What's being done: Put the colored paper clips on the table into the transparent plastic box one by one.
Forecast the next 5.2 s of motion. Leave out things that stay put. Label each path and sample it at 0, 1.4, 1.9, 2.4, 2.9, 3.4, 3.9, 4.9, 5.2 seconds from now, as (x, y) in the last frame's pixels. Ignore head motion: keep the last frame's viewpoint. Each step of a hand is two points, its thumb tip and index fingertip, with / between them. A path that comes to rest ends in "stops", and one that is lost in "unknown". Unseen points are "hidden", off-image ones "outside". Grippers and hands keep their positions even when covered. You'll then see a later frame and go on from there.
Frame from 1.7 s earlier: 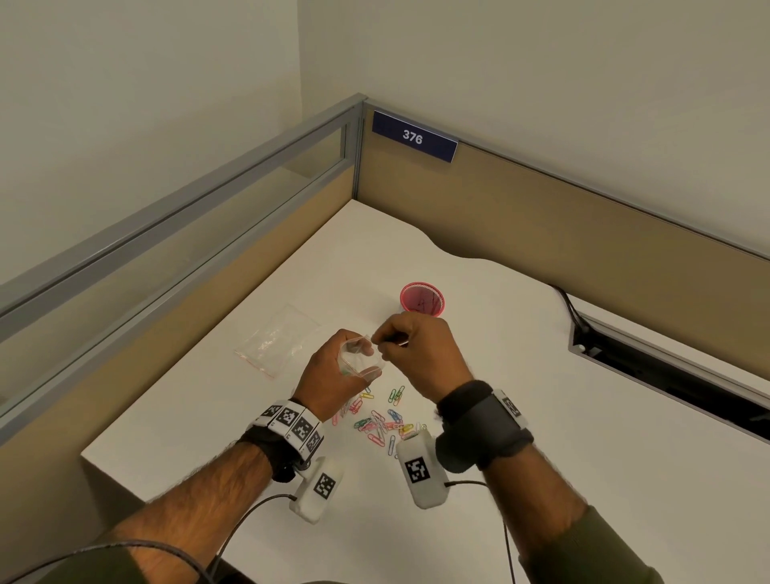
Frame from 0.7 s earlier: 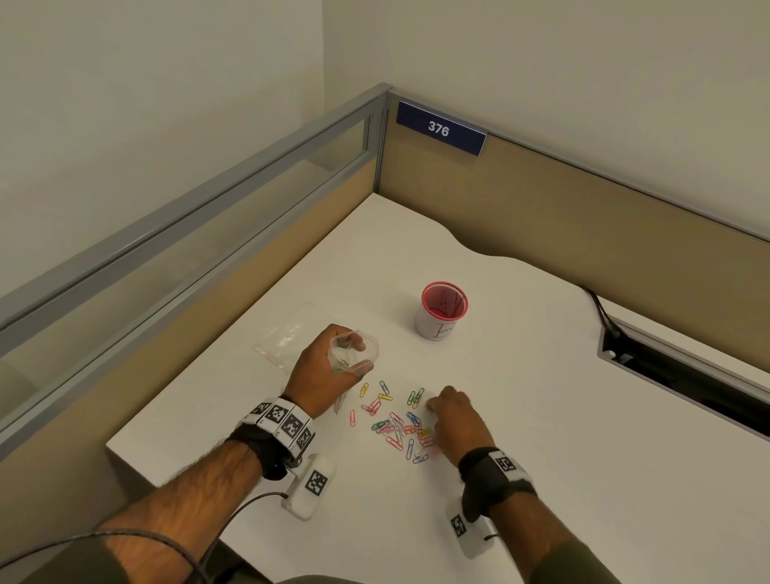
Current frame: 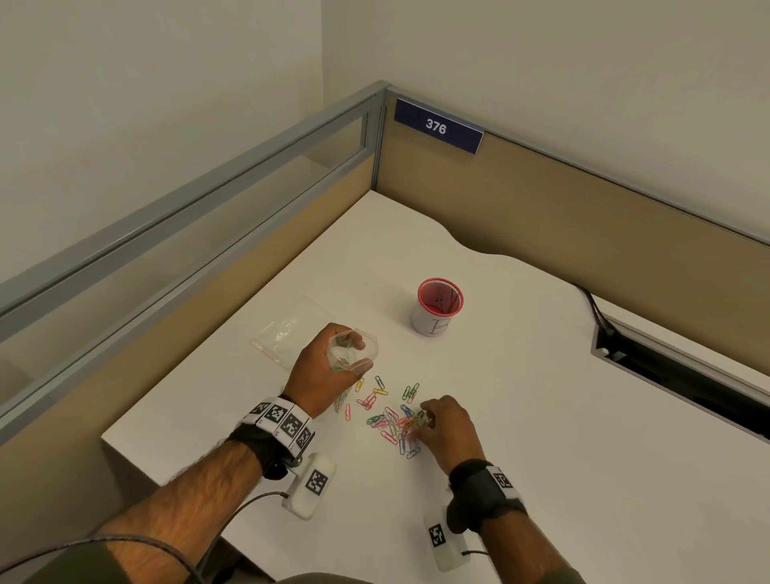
small clear plastic zip bag: (350, 355) (373, 356) (367, 351) (350, 348) (357, 355) (354, 353) (359, 355) stops
left hand: (367, 364)/(356, 343) (395, 367)/(383, 344) (384, 361)/(374, 340) (367, 356)/(360, 331) (373, 363)/(364, 343) (370, 361)/(362, 341) (376, 364)/(367, 344) (388, 361)/(381, 339) (385, 362)/(377, 339)
right hand: (410, 429)/(418, 405) (399, 342)/(394, 340) (430, 335)/(416, 331) (410, 414)/(399, 407) (421, 453)/(426, 442) (398, 434)/(388, 408) (393, 437)/(388, 424) (383, 332)/(380, 328) (391, 333)/(379, 330)

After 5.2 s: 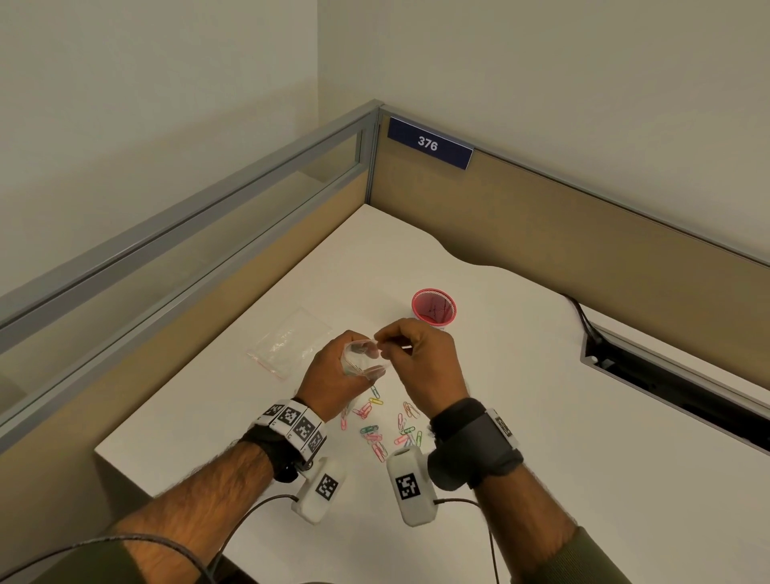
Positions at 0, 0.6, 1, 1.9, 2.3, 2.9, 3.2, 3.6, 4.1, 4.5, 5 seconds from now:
small clear plastic zip bag: (361, 361) (329, 349) (321, 348) (328, 359) (339, 359) (342, 359) (351, 359) (350, 355) (348, 354) stops
bunch of colored paper clips: (381, 431) (381, 431) (359, 419) (388, 439) (380, 432) (394, 433) (394, 433) (394, 433) (394, 433) (387, 438) (383, 437)
left hand: (382, 370)/(374, 348) (346, 356)/(337, 339) (337, 355)/(329, 338) (343, 366)/(335, 348) (354, 367)/(347, 349) (356, 370)/(349, 350) (367, 369)/(360, 349) (373, 363)/(364, 341) (363, 363)/(356, 345) (364, 361)/(356, 343) (358, 359)/(351, 341)
right hand: (387, 342)/(375, 339) (404, 419)/(400, 415) (368, 397)/(360, 383) (399, 421)/(397, 412) (384, 440)/(386, 429) (417, 398)/(412, 397) (394, 342)/(388, 336) (377, 335)/(365, 329) (433, 412)/(424, 399) (402, 439)/(396, 425) (393, 433)/(396, 419)

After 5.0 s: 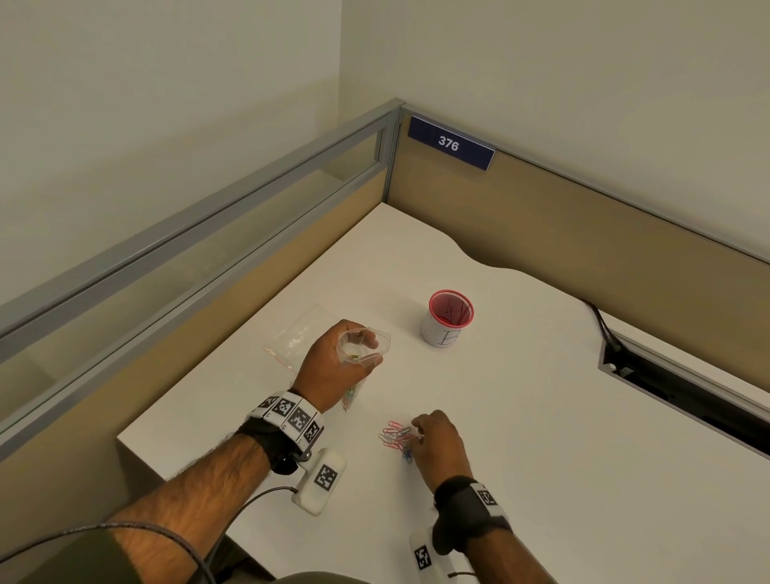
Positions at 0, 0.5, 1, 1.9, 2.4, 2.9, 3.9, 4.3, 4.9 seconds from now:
left hand: (376, 359)/(369, 341) (372, 362)/(365, 343) (376, 362)/(369, 344) (391, 367)/(383, 348) (381, 368)/(373, 346) (378, 365)/(370, 344) (378, 362)/(371, 343) (386, 365)/(379, 345) (390, 368)/(383, 348)
right hand: (408, 434)/(410, 420) (399, 440)/(395, 436) (403, 440)/(400, 436) (382, 339)/(379, 334) (411, 424)/(420, 411) (390, 432)/(388, 437) (422, 432)/(417, 431) (416, 350)/(414, 344) (422, 336)/(414, 330)

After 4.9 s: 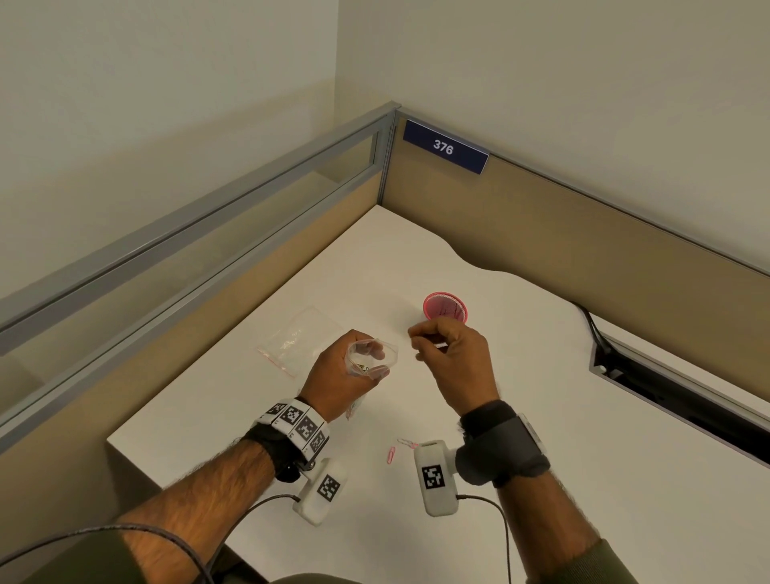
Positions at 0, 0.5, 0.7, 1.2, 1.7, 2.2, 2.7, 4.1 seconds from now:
right hand: (417, 337)/(409, 332) (386, 452)/(398, 444) (398, 441)/(396, 444) (412, 444)/(407, 445) (401, 341)/(402, 343) (403, 337)/(397, 334) (410, 449)/(418, 447) (419, 375)/(415, 367)

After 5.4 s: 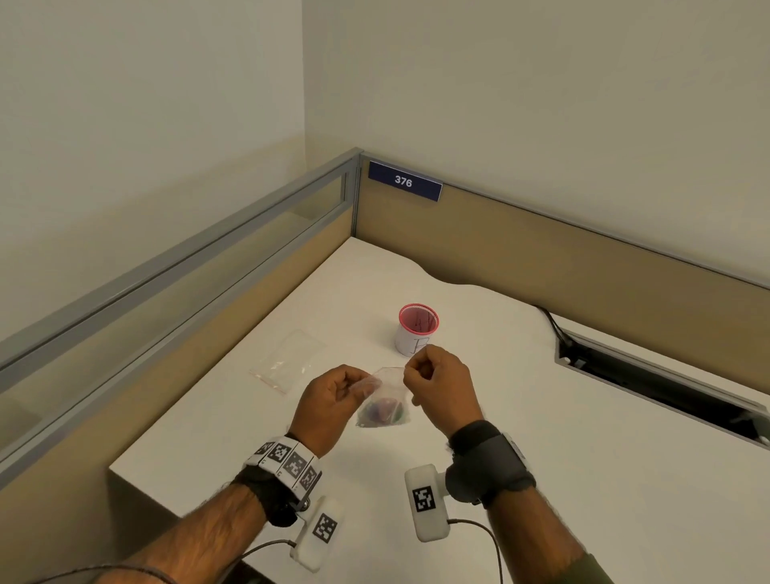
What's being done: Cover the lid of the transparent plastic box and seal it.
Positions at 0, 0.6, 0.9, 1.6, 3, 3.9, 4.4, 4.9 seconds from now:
small clear plastic zip bag: (385, 400) (337, 378) (358, 371) (378, 364) (380, 364) (381, 363) (373, 358) (374, 369)
bunch of colored paper clips: (384, 413) (325, 393) (348, 387) (374, 377) (380, 374) (379, 374) (369, 370) (373, 379)
left hand: (372, 390)/(372, 383) (331, 346)/(338, 348) (347, 340)/(354, 339) (361, 326)/(374, 326) (387, 342)/(387, 340) (359, 341)/(355, 339) (353, 334)/(356, 334) (368, 338)/(367, 338)
right hand: (409, 369)/(409, 372) (379, 375)/(380, 376) (353, 404)/(364, 383) (409, 341)/(405, 345) (394, 341)/(392, 341) (410, 347)/(412, 349) (407, 345)/(410, 343) (384, 341)/(384, 344)

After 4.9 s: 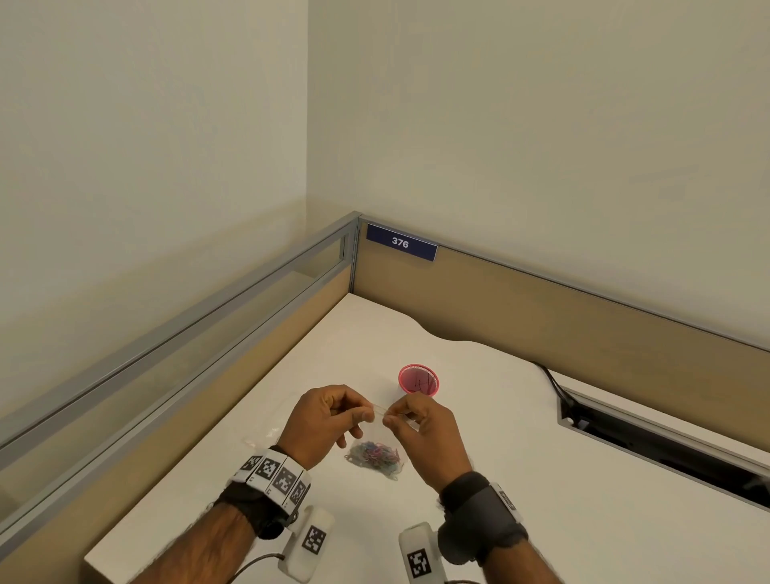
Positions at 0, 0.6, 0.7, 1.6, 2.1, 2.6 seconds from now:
small clear plastic zip bag: (377, 446) (375, 436) (375, 434) (391, 441) (380, 426) (403, 439)
bunch of colored paper clips: (375, 456) (372, 451) (371, 447) (395, 456) (383, 420) (402, 418)
left hand: (370, 411)/(368, 411) (361, 404)/(358, 407) (363, 405)/(360, 405) (361, 414)/(361, 414) (362, 401)/(383, 435) (393, 405)/(386, 388)
right hand: (387, 415)/(387, 418) (413, 416)/(414, 418) (417, 417)/(416, 417) (413, 415)/(411, 416) (412, 420)/(408, 419) (419, 408)/(427, 407)

